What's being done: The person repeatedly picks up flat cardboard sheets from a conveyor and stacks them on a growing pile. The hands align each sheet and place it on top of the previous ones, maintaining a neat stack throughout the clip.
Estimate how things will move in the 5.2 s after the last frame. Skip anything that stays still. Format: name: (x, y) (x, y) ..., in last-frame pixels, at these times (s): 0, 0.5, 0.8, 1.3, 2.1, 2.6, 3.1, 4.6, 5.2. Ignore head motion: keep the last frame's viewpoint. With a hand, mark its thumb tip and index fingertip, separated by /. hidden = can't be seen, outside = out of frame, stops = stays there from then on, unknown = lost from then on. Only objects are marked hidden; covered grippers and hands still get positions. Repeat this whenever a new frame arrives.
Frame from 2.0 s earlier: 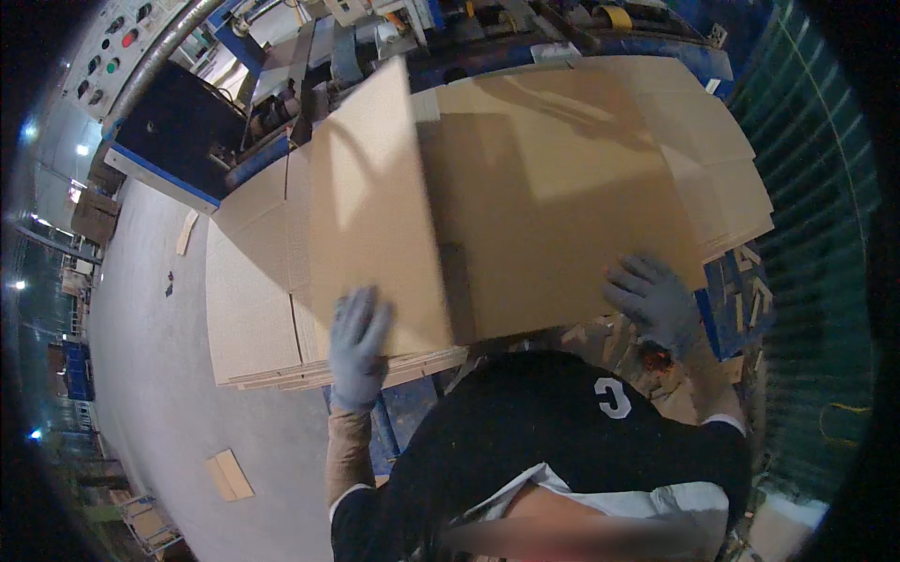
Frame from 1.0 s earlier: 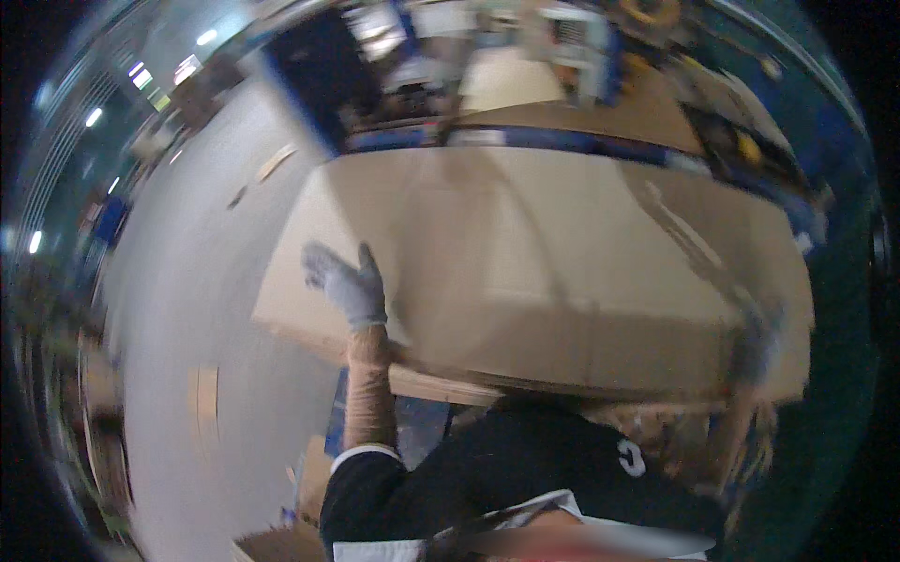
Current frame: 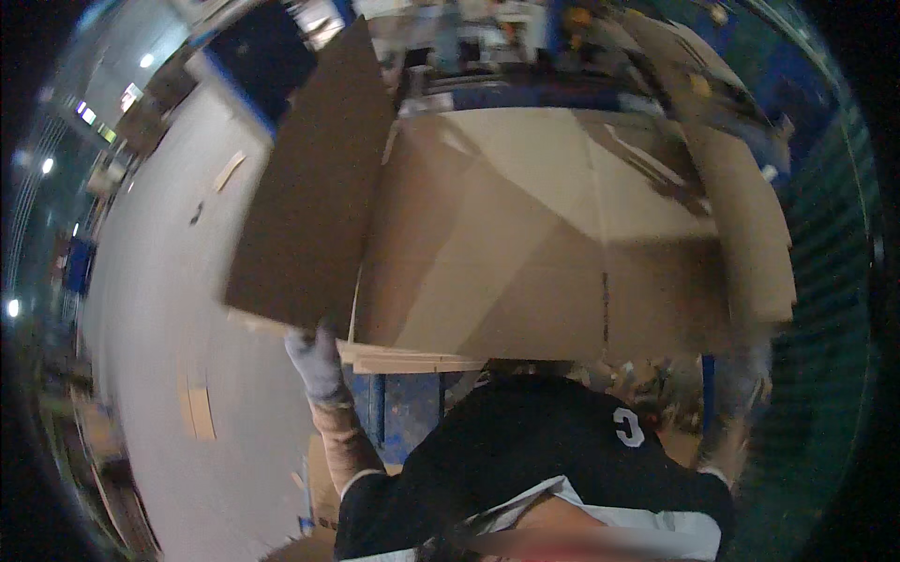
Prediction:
flat brown cardboard sheet: (527, 232) (571, 203) (559, 132) (535, 80) hidden hidden hidden hidden hidden
flat brown cardboard sheet: hidden (529, 239) (529, 239) (529, 239) (446, 218) (517, 223) (558, 187) hidden hidden
flat brown cardboard sheet: hidden hidden hidden hidden hidden (275, 240) (275, 240) (433, 211) (505, 233)
left hand: (330, 314)/(319, 287) (432, 291)/(449, 258) (446, 202)/(452, 160) (432, 146)/(404, 116) (266, 283)/(264, 273) (358, 315)/(347, 284) (427, 278)/(445, 244) (248, 305)/(245, 298) (320, 327)/(300, 309)
right hand: (738, 334)/(744, 303) (620, 317)/(621, 285) (616, 223)/(621, 182) (615, 165)/(612, 144) (708, 184)/(707, 170) (676, 343)/(675, 323) (631, 290)/(630, 262) (759, 211)/(752, 199) (705, 358)/(714, 323)

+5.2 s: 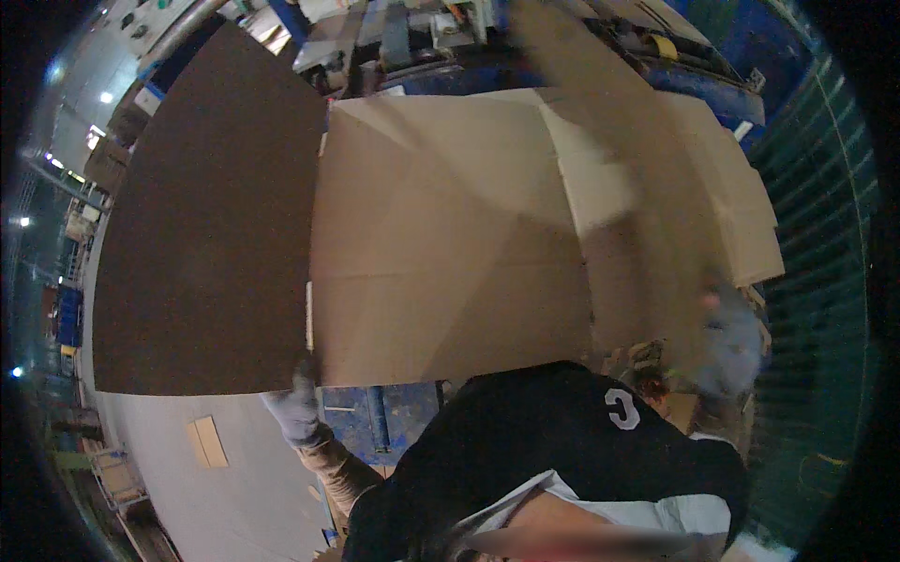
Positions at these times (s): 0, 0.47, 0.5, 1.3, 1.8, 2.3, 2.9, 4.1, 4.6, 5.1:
flat brown cardboard sheet: (471, 232) (530, 204) (530, 203) (493, 87) (387, 24) hidden hidden hidden hidden hidden
flat brown cardboard sheet: (731, 197) (731, 197) (731, 197) (731, 197) (731, 197) (412, 207) (474, 240) (502, 76) hidden hidden
flat brown cardboard sheet: hidden hidden hidden hidden hidden hidden hidden (509, 212) (531, 194) (519, 199)
left hand: (302, 350)/(280, 334) (403, 318)/(419, 281) (409, 316)/(431, 282) (411, 152)/(410, 117) (271, 298)/(252, 328) (212, 319)/(206, 322) (259, 342)/(247, 324) (393, 146)/(372, 113) (236, 302)/(231, 322) (208, 323)/(201, 319)
right hand: (696, 335)/(703, 298) (599, 319)/(581, 305) (598, 317)/(580, 304) (597, 147)/(602, 116) (735, 237)/(744, 229) (767, 204)/(767, 194) (782, 285)/(784, 263) (579, 130)/(586, 100) (722, 240)/(746, 247) (762, 217)/(765, 205)

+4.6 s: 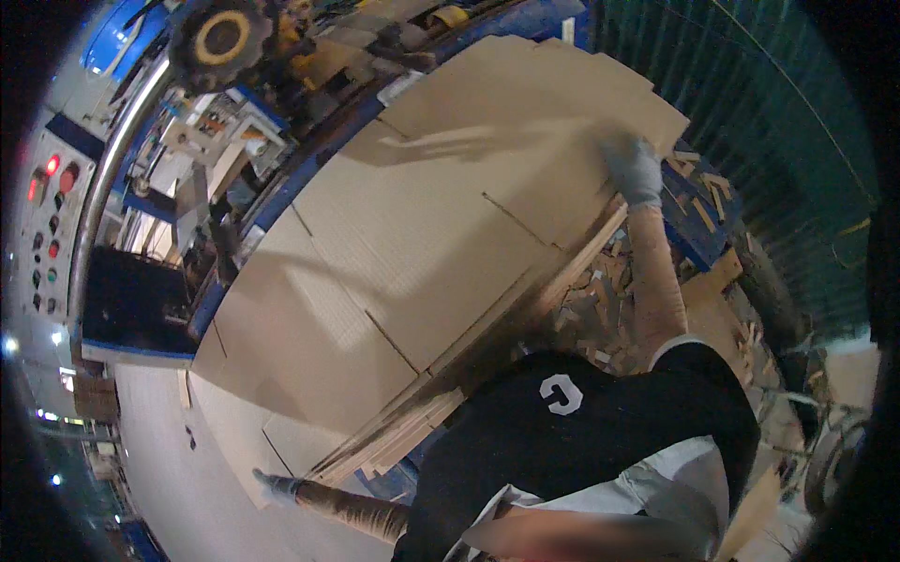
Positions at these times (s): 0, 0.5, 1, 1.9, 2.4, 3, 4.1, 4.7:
flat brown cardboard sheet: (408, 239) (393, 257) (415, 273) (322, 164) (234, 168) hidden hidden hidden
flat brown cardboard sheet: hidden hidden (248, 419) (248, 419) (417, 248) (364, 280) (341, 211) (308, 118)
left hand: (254, 465)/(262, 481) (246, 492)/(239, 492) (336, 442)/(314, 421) (272, 275)/(240, 261) (257, 464)/(259, 491) (269, 493)/(261, 490) (315, 334)/(288, 307) (254, 459)/(258, 484)
right hand: (605, 147)/(634, 132) (619, 99)/(618, 85) (538, 309)/(513, 306) (403, 175)/(387, 136) (606, 154)/(638, 132) outside (453, 235)/(430, 195) (597, 136)/(629, 119)

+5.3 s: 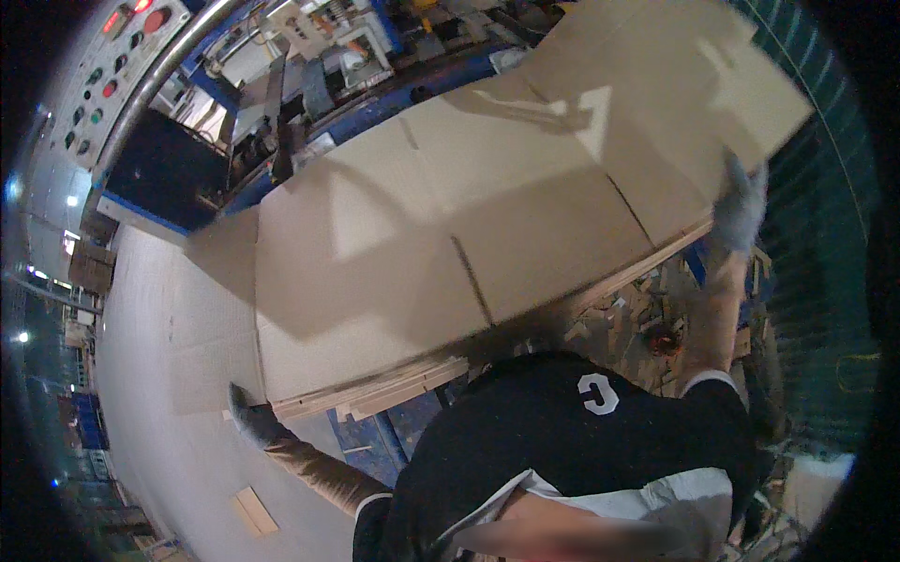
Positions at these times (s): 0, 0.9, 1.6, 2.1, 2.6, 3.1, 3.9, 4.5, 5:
flat brown cardboard sheet: (457, 218) (428, 148) (428, 42) hidden hidden hidden hidden hidden hidden
flat brown cardboard sheet: hidden (470, 264) (470, 264) (440, 227) (444, 240) (439, 227) (437, 166) (402, 54) hidden
flat brown cardboard sheet: hidden hidden hidden hidden (659, 136) (659, 136) (659, 136) (659, 136) (477, 191)
left hand: (247, 389)/(231, 379) (353, 267)/(345, 228) (255, 360)/(238, 379) (220, 388)/(219, 391) (281, 401)/(264, 384) (361, 364)/(371, 334) (356, 311)/(363, 276) (255, 302)/(236, 302) (218, 391)/(210, 384)
right hand: (731, 158)/(741, 142) (548, 195)/(536, 151) (683, 180)/(711, 178) (713, 163)/(716, 149) (650, 262)/(648, 231) (575, 291)/(557, 257) (609, 209)/(599, 159) (650, 145)/(677, 138) (687, 179)/(707, 174)

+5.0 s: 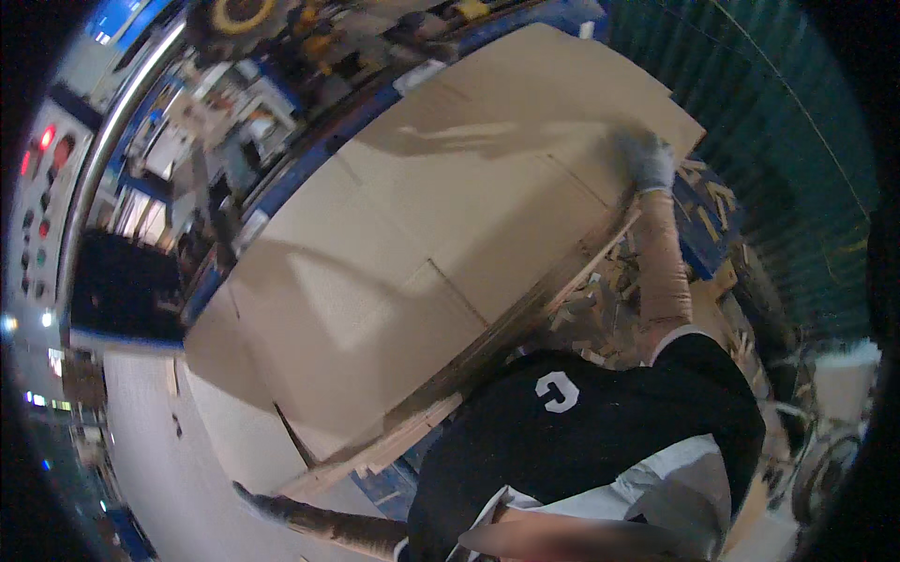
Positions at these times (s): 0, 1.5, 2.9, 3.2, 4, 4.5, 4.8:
flat brown cardboard sheet: (415, 239) (340, 167) hidden hidden hidden hidden hidden
flat brown cardboard sheet: hidden (426, 266) (376, 306) (405, 275) (349, 183) (307, 138) (307, 138)
thin cardboard scrap strip: hidden hidden hidden hidden (260, 439) (260, 439) (302, 537)
left hand: (239, 486)/(229, 480) (312, 262)/(297, 234) (248, 498)/(238, 482) (305, 456)/(289, 442) (306, 311)/(284, 286) (290, 313)/(255, 315) (266, 485)/(264, 507)
right hand: (628, 146)/(647, 133) (455, 167)/(439, 131) (689, 116)/(696, 82) (578, 295)/(551, 294) (481, 190)/(458, 147) (473, 150)/(455, 128) (634, 142)/(639, 130)

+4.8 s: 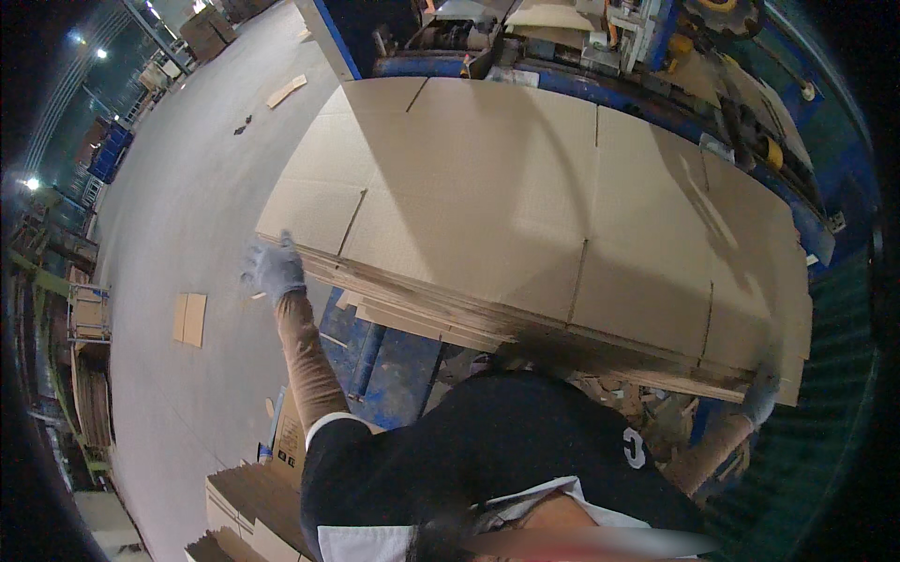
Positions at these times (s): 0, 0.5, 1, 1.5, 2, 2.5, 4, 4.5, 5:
flat brown cardboard sheet: (548, 211) (556, 205) (595, 252) (608, 230) (612, 129) (640, 53) hidden hidden hidden
flat brown cardboard sheet: hidden hidden hidden (381, 161) (381, 161) (644, 248) (619, 168) (617, 129) (650, 60)
left hand: (285, 228)/(257, 240) (235, 223)/(241, 211) (290, 230)/(287, 211) (457, 269)/(489, 249) (501, 141)/(509, 107) (312, 197)/(283, 209) (493, 188)/(507, 148) (525, 154)/(529, 118) (407, 177)/(371, 158)
right hand: (762, 353)/(770, 352) (776, 368)/(777, 358) (794, 397)/(806, 392) (648, 363)/(655, 336) (668, 218)/(685, 188) (788, 391)/(790, 397) (616, 275)/(629, 238) (659, 220)/(669, 191) (759, 191)/(770, 190)

